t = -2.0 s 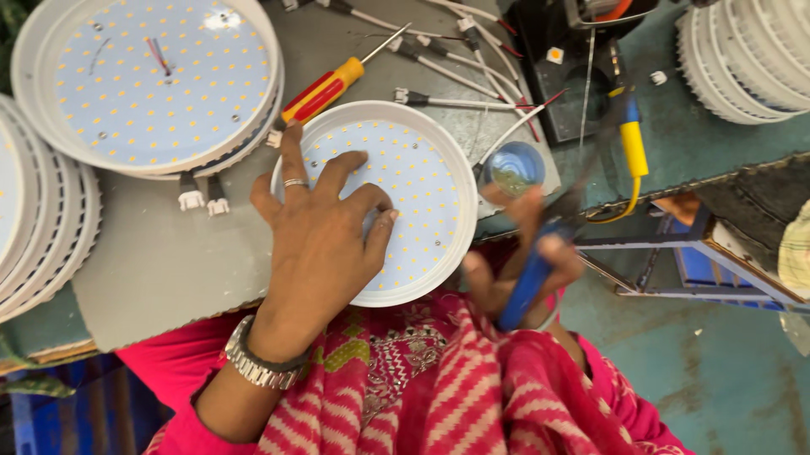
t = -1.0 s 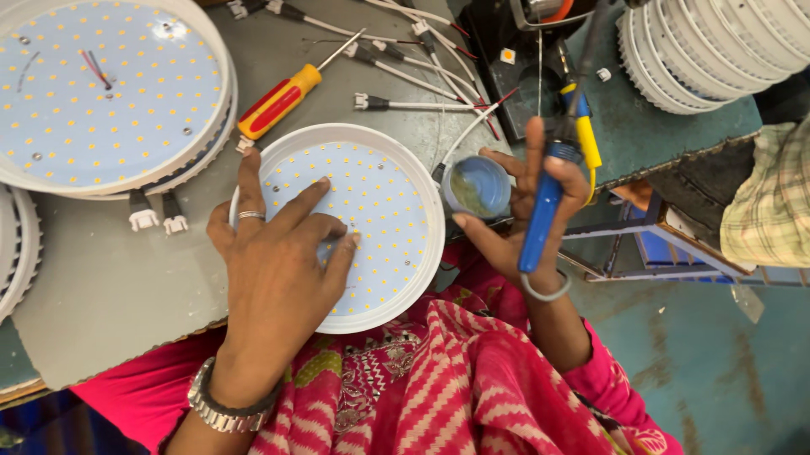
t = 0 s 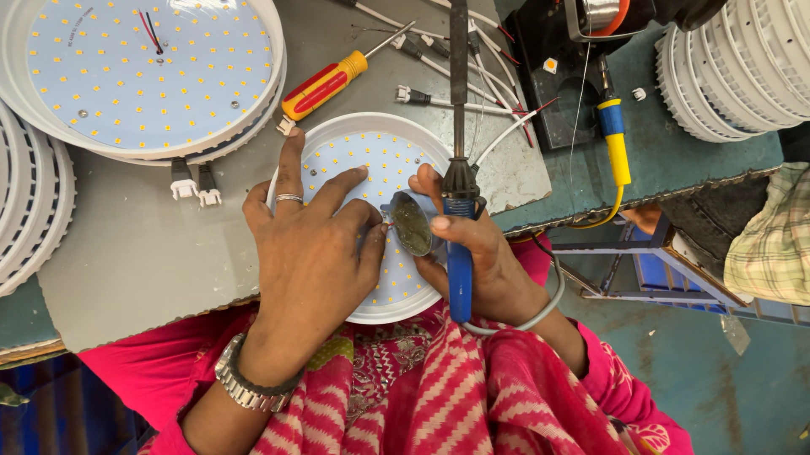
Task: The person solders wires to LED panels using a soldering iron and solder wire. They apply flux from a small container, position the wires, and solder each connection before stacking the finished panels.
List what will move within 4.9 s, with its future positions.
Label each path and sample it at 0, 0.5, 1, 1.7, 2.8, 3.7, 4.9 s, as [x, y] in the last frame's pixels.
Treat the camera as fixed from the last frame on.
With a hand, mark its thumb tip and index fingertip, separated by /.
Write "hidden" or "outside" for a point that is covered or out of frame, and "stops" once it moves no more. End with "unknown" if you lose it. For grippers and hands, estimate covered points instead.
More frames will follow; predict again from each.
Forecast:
blue soldering iron: [459, 196] [473, 203] [465, 204] [469, 211] [503, 190] [615, 182] [515, 268]
small blue flux cup: [413, 224] [424, 225] [417, 227] [422, 234] [442, 212] [525, 177] [525, 177]
right hand: [411, 255]/[434, 224] [414, 259]/[448, 224] [413, 262]/[443, 227] [419, 267]/[448, 238] [432, 251]/[483, 215] [544, 211]/[604, 194] [496, 268]/[498, 251]

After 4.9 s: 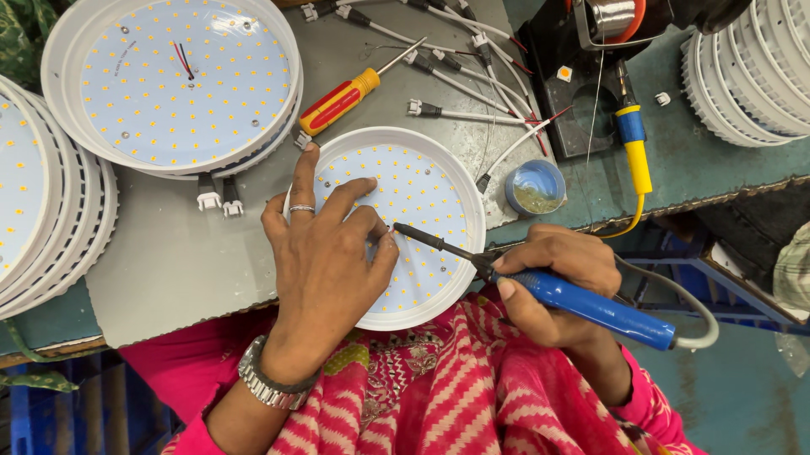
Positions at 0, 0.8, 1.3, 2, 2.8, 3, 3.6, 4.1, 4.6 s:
blue soldering iron: [525, 279] [531, 279] [521, 283] [650, 238] [555, 303] [555, 300] [572, 292] [515, 318] [491, 311]
round white LED panel: [385, 227] [386, 228] [385, 228] [359, 237] [315, 264] [315, 264] [315, 262] [348, 251] [351, 251]
left hand: [384, 237]/[372, 240] [386, 238]/[374, 240] [388, 237]/[374, 239] [362, 243]/[351, 240] [316, 273]/[304, 272] [317, 272]/[305, 271] [317, 270]/[307, 267] [351, 259]/[340, 257] [352, 257]/[340, 260]
right hand: [506, 279]/[508, 263] [507, 278]/[512, 263] [499, 281]/[505, 266] [628, 224]/[632, 217] [529, 293]/[536, 280] [529, 287]/[535, 276] [545, 283]/[554, 267] [492, 313]/[495, 298] [466, 311]/[466, 294]

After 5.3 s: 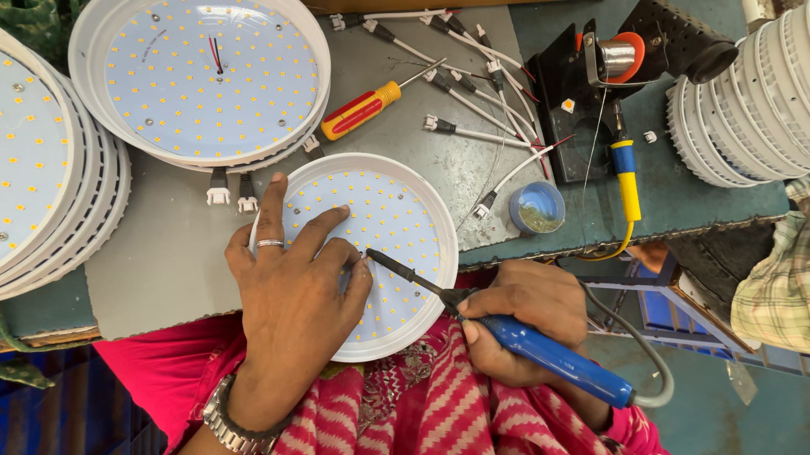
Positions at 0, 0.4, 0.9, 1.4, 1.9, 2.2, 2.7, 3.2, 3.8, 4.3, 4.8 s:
blue soldering iron: [494, 324] [490, 324] [503, 321] [492, 323] [507, 317] [517, 314] [556, 305] [699, 303] [724, 359] [636, 335] [733, 175]
round white LED panel: [354, 257] [353, 255] [352, 255] [353, 255] [352, 257] [352, 255] [352, 252] [293, 225] outside hidden hidden
left hand: [357, 262]/[344, 264] [358, 262]/[344, 262] [355, 264]/[342, 262] [355, 264]/[342, 262] [354, 266]/[341, 264] [337, 273]/[337, 232] [322, 314]/[318, 276] [277, 248]/[288, 217] outside unknown
right hand: [469, 321]/[471, 305] [467, 323]/[469, 307] [474, 316]/[477, 301] [464, 319]/[465, 305] [480, 313]/[486, 298] [494, 312]/[501, 296] [550, 308]/[557, 284] [649, 334]/[668, 297] [665, 376]/[675, 360] [603, 361]/[589, 344] [658, 161]/[676, 143]

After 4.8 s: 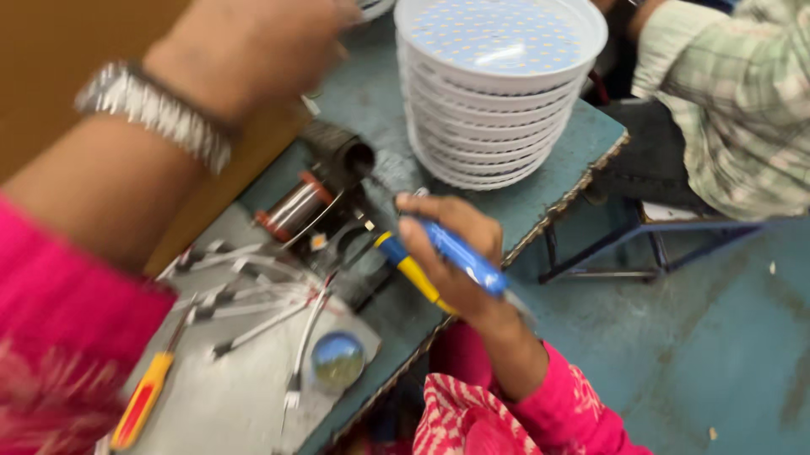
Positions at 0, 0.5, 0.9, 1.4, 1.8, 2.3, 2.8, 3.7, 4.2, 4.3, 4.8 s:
blue soldering iron: [428, 227] [358, 183] [358, 183] [358, 183] [429, 124] [504, 123] [378, 331] [343, 324] [326, 330] [315, 346] outside
small blue flux cup: [337, 360] [337, 360] [337, 360] [337, 360] [337, 360] [337, 360] [337, 360] [337, 360] [333, 362] [324, 376] outside
short stack of round LED panels: outside outside [28, 439] outside outside outside outside outside outside stops
right hand: [410, 225]/[410, 202] [448, 225]/[415, 229] outside [432, 248]/[435, 201] [498, 116]/[513, 89] [573, 127]/[569, 149] [487, 325]/[467, 259] [390, 352]/[392, 308] [373, 364]/[370, 310] [370, 378]/[370, 321] outside/[287, 432]

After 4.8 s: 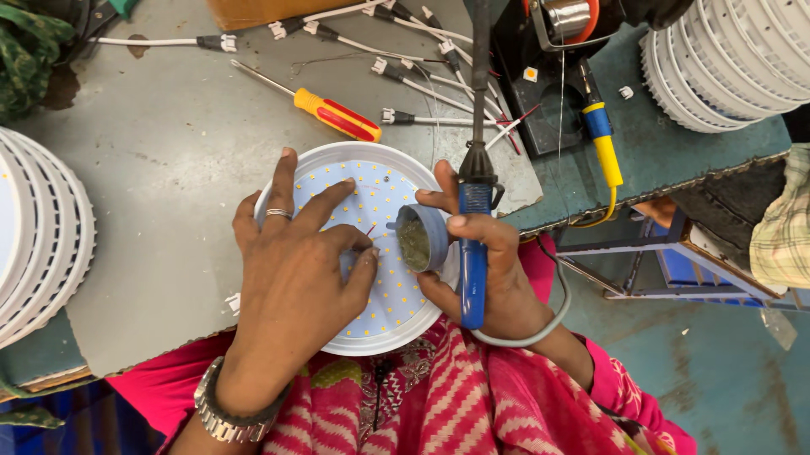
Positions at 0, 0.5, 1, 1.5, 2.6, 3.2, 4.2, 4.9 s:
blue soldering iron: [476, 190] [469, 200] [470, 201] [621, 148] [533, 277] [501, 289] [512, 294] [499, 293]
small blue flux cup: [421, 238] [408, 241] [408, 240] [528, 169] [521, 190] stops
left hand: [366, 258]/[361, 251] [366, 256]/[361, 251] [367, 256]/[361, 251] [355, 256]/[346, 258] stops
right hand: [417, 277]/[454, 229] [410, 282]/[445, 240] [411, 281]/[450, 239] [502, 202]/[586, 170] [551, 282]/[550, 261] [503, 295]/[500, 279] [507, 298]/[504, 280] [491, 298]/[488, 282]

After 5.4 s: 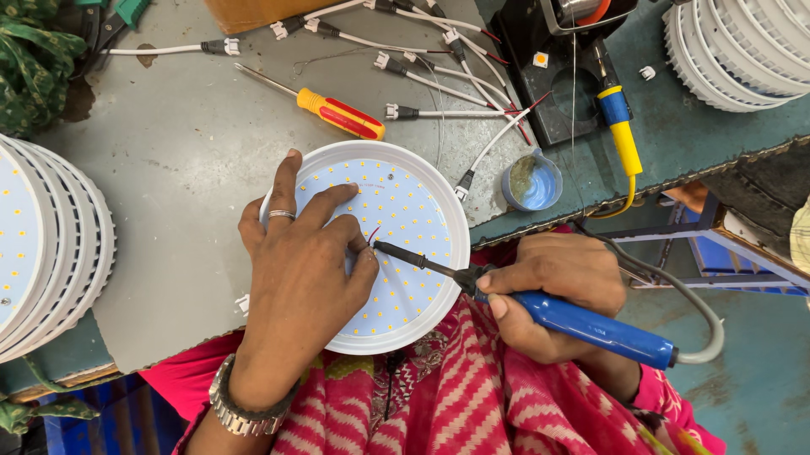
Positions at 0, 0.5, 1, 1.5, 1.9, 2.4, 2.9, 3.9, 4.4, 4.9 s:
blue soldering iron: [504, 294] [528, 289] [514, 202] [470, 200] [466, 203] [463, 180] [449, 257] [532, 221] [591, 170] [556, 182]
small blue flux cup: [532, 183] [532, 183] [532, 183] [532, 183] [532, 183] [532, 183] [532, 183] [532, 183] [532, 183] [462, 233]
short stack of round LED panels: [364, 246] [363, 246] [362, 248] [345, 239] [278, 210] [330, 205] [355, 235] [356, 238] [344, 247] [357, 238]
left hand: [362, 256]/[354, 258] [362, 254]/[352, 256] [333, 323]/[324, 271] [345, 347]/[328, 325] [180, 220]/[147, 153] [311, 122]/[338, 87] [350, 231]/[339, 228] [362, 260]/[367, 248] [355, 251]/[340, 249] [352, 253]/[353, 247]
right hand: [498, 295]/[494, 281] [522, 287]/[522, 272] [499, 262]/[519, 211] [451, 247]/[463, 207] [448, 252]/[458, 216] [443, 231]/[449, 197] [435, 292]/[437, 267] [500, 276]/[522, 255] [513, 214]/[574, 177] [453, 279]/[528, 214]

